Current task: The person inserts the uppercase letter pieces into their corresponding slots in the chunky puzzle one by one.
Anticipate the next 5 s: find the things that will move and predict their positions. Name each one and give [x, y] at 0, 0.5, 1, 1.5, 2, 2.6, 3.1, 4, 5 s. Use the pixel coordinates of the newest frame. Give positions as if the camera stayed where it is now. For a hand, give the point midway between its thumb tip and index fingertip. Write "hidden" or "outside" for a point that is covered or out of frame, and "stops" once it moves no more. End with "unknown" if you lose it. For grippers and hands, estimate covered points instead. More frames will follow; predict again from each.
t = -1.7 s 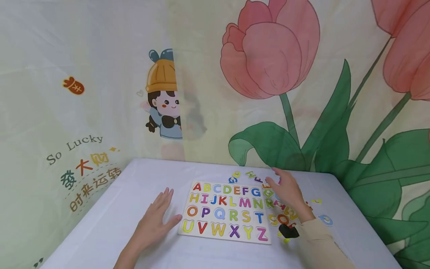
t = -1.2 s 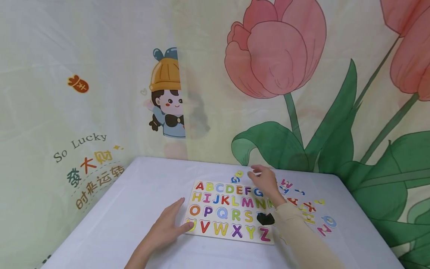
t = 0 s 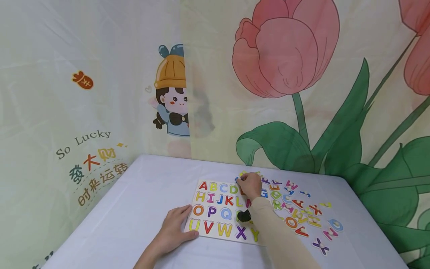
blue letter G piece: [238, 180] [238, 180] [243, 179] [260, 185] [263, 192] stops
right hand: [237, 180] [238, 179] [242, 179] [257, 186] [261, 190] [261, 193] [261, 193] [261, 194] [245, 173]

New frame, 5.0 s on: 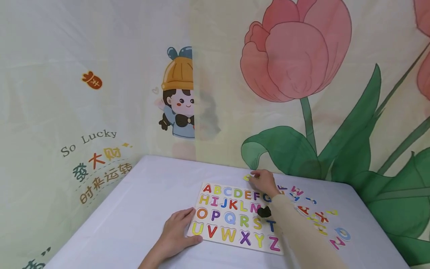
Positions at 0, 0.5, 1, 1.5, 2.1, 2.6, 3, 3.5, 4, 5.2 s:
yellow letter B piece: [247, 178] [247, 177] [241, 179] [220, 185] [216, 190] stops
right hand: [250, 177] [247, 178] [241, 178] [219, 184] [215, 189] [215, 189] [215, 190] [215, 189] [236, 183] [262, 180]

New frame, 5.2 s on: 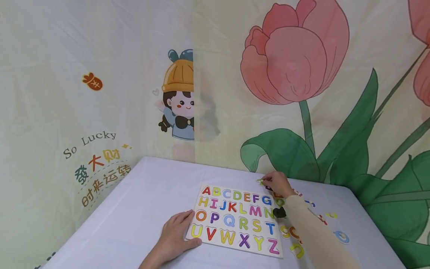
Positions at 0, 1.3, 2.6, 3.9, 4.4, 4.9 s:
green letter N piece: [261, 182] [252, 186] [252, 188] [268, 212] stops
right hand: [261, 182] [251, 185] [252, 187] [268, 213] [267, 214] [270, 194]

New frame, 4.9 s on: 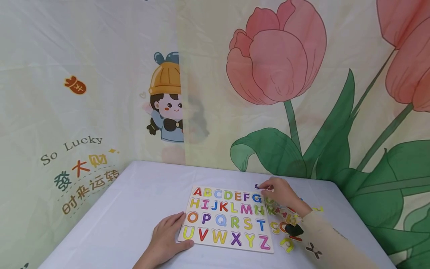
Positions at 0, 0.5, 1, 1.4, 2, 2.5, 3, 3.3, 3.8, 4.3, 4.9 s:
purple letter P piece: [258, 186] [259, 186] [258, 186] [258, 186] [252, 187] [252, 187] [252, 186] [252, 186] [251, 186] [235, 201] [206, 218]
right hand: [260, 192] [258, 185] [257, 186] [256, 186] [251, 186] [249, 187] [250, 186] [250, 187] [249, 186] [232, 202] [205, 217]

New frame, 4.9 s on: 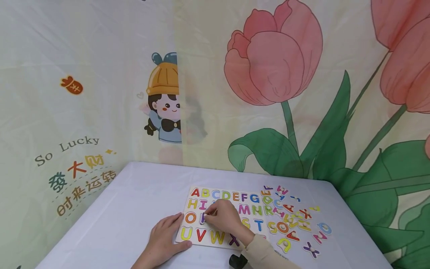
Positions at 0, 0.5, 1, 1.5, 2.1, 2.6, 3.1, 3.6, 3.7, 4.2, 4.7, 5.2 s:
orange letter E piece: [265, 193] [265, 193] [265, 193] [265, 193] [265, 193] [265, 192] [264, 191] [249, 191] [246, 193] [237, 195] stops
right hand: [202, 218] [201, 219] [202, 217] [251, 189] [265, 192] [265, 193] [263, 191] [248, 193] [244, 194] [235, 195] stops

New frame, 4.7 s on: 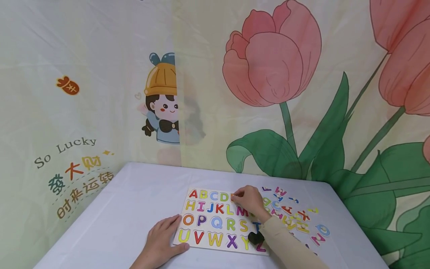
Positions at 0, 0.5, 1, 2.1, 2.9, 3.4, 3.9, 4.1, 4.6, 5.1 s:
purple letter F piece: [266, 189] [266, 189] [266, 189] [266, 188] [251, 194] [243, 197] stops
right hand: [231, 198] [232, 197] [261, 184] [265, 189] [250, 195] [243, 197] [241, 198] [241, 198] [241, 199] [263, 189]

